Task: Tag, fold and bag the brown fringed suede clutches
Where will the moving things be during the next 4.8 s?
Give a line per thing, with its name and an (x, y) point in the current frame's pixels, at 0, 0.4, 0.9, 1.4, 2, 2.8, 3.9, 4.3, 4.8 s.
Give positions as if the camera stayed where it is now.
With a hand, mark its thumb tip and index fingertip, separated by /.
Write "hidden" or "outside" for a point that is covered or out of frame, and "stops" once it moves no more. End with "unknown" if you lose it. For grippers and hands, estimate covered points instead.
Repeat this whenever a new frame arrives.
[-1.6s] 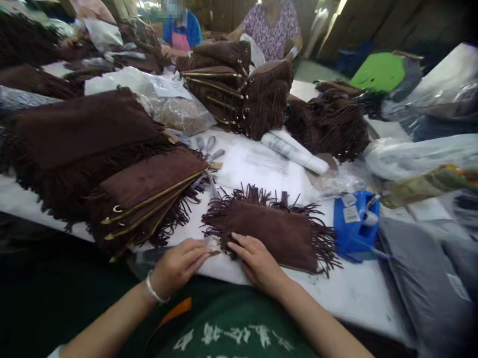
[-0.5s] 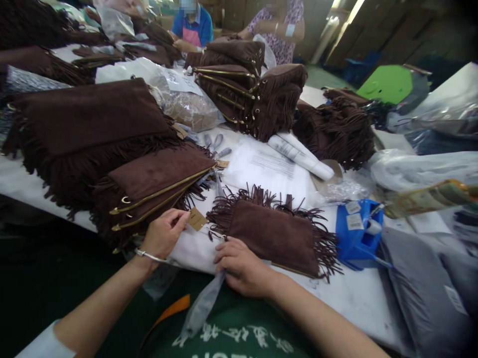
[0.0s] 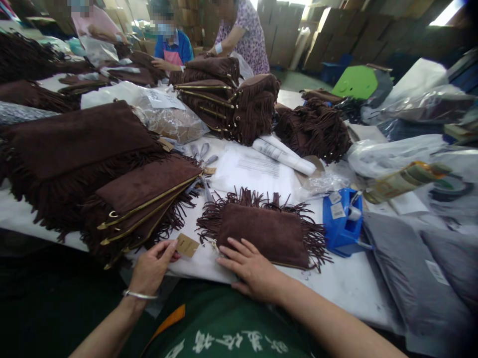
left hand: (179, 242)/(178, 245) (244, 218)/(242, 216) (204, 246)/(214, 252) (211, 210)/(220, 207) (264, 262)/(282, 246) (274, 259)/(304, 258) (228, 197)/(231, 205) (250, 193)/(254, 203) (245, 224)/(261, 220)
right hand: (236, 282)/(221, 259) (246, 276)/(234, 265) (242, 249)/(230, 235) (241, 265)/(228, 247) (327, 276)/(306, 270) (352, 237)/(317, 220) (296, 204)/(285, 218) (281, 199)/(273, 210) (278, 233)/(266, 214)

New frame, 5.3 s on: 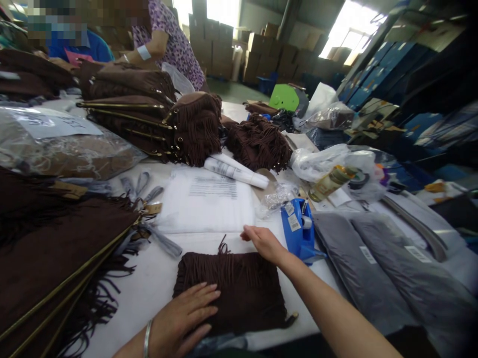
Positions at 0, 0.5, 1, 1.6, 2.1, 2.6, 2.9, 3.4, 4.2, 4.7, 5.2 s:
brown fringed suede clutch: (230, 291) (231, 294) (231, 281) (232, 268) (233, 293) (233, 293) (233, 293) (233, 293) (233, 293) (228, 315) (226, 318)
translucent plastic bag: hidden hidden (214, 201) (213, 201) (213, 200) (211, 199) (213, 196) (231, 210) (229, 247) (226, 298) (225, 305)
left hand: (204, 324)/(219, 314) (187, 299)/(201, 293) (209, 223)/(212, 227) (213, 219)/(211, 220) (221, 207)/(216, 211) (222, 183)/(222, 181) (221, 210)/(220, 208) (205, 224)/(209, 221) (177, 271)/(189, 268) (155, 342)/(172, 330) unknown
right hand: (245, 230)/(241, 244) (220, 273)/(211, 273) (227, 296)/(215, 288) (225, 286)/(211, 284) (222, 215)/(221, 214) (233, 208)/(231, 206) (262, 201)/(254, 198) (282, 229)/(278, 219) (280, 270)/(273, 261) (290, 329)/(279, 323) (307, 331)/(290, 304)

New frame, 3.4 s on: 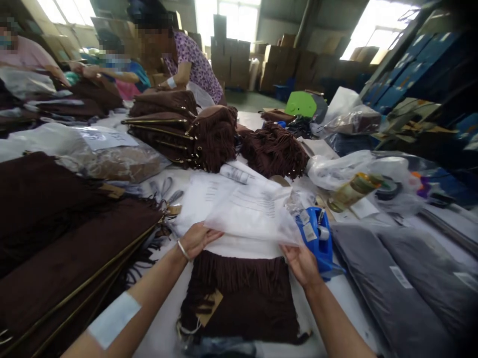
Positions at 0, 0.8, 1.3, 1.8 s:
brown fringed suede clutch: (240, 298) (240, 298) (238, 316) (235, 317)
translucent plastic bag: (243, 214) (240, 251) (236, 301) (235, 306)
left hand: (219, 226)/(222, 224) (192, 267)/(203, 266) (171, 330)/(185, 323) unknown
right hand: (295, 236)/(290, 226) (291, 279)/(284, 270) (302, 343)/(290, 336) (318, 345)/(301, 316)

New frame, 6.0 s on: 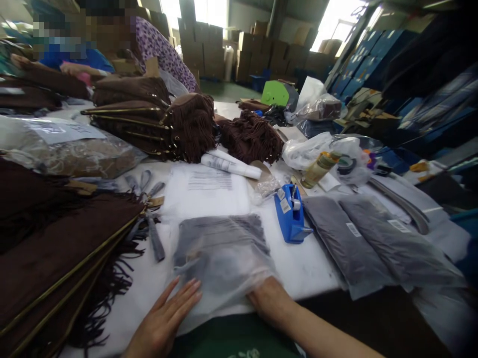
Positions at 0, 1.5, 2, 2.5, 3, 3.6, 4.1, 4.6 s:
brown fringed suede clutch: (222, 254) (225, 243) (223, 244) (217, 253) (211, 252) (209, 252) (212, 257) (211, 257)
translucent plastic bag: (222, 266) (224, 256) (223, 249) (216, 258) (210, 255) (209, 255) (211, 262) (208, 263)
left hand: (177, 314)/(201, 299) (181, 325)/(193, 294) (172, 286)/(174, 280) (219, 275)/(213, 272) (217, 270)/(215, 269) (217, 269)/(214, 268) (218, 267)/(212, 274) (217, 265)/(212, 273)

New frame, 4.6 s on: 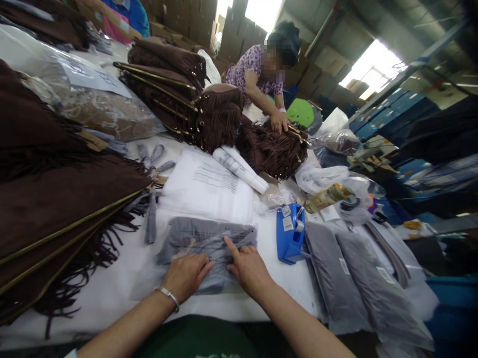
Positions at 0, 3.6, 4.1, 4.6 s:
brown fringed suede clutch: (67, 204) (21, 202) (45, 201) (60, 114)
left hand: (212, 264)/(203, 270) (70, 232)/(77, 210) (34, 172)/(43, 174) outside

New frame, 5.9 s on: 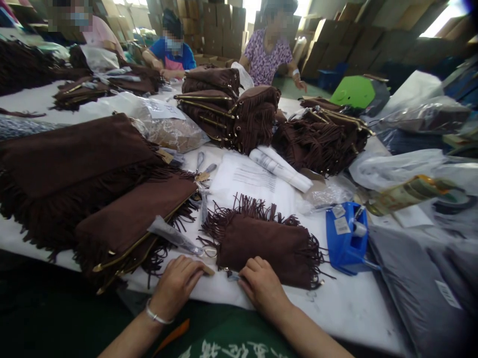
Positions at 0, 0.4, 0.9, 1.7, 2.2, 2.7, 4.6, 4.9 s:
left hand: (202, 273)/(205, 268) (182, 249)/(178, 249) (168, 276)/(165, 278) (217, 308)/(228, 305) (226, 249)/(225, 249) (221, 235)/(232, 237) (276, 279)/(281, 284) (227, 217)/(224, 222)
right hand: (242, 281)/(242, 279) (212, 271)/(212, 272) (202, 262)/(192, 258) (251, 282)/(244, 259) (256, 289)/(246, 262) (255, 270)/(240, 253) (297, 271)/(279, 254) (331, 240)/(315, 245)

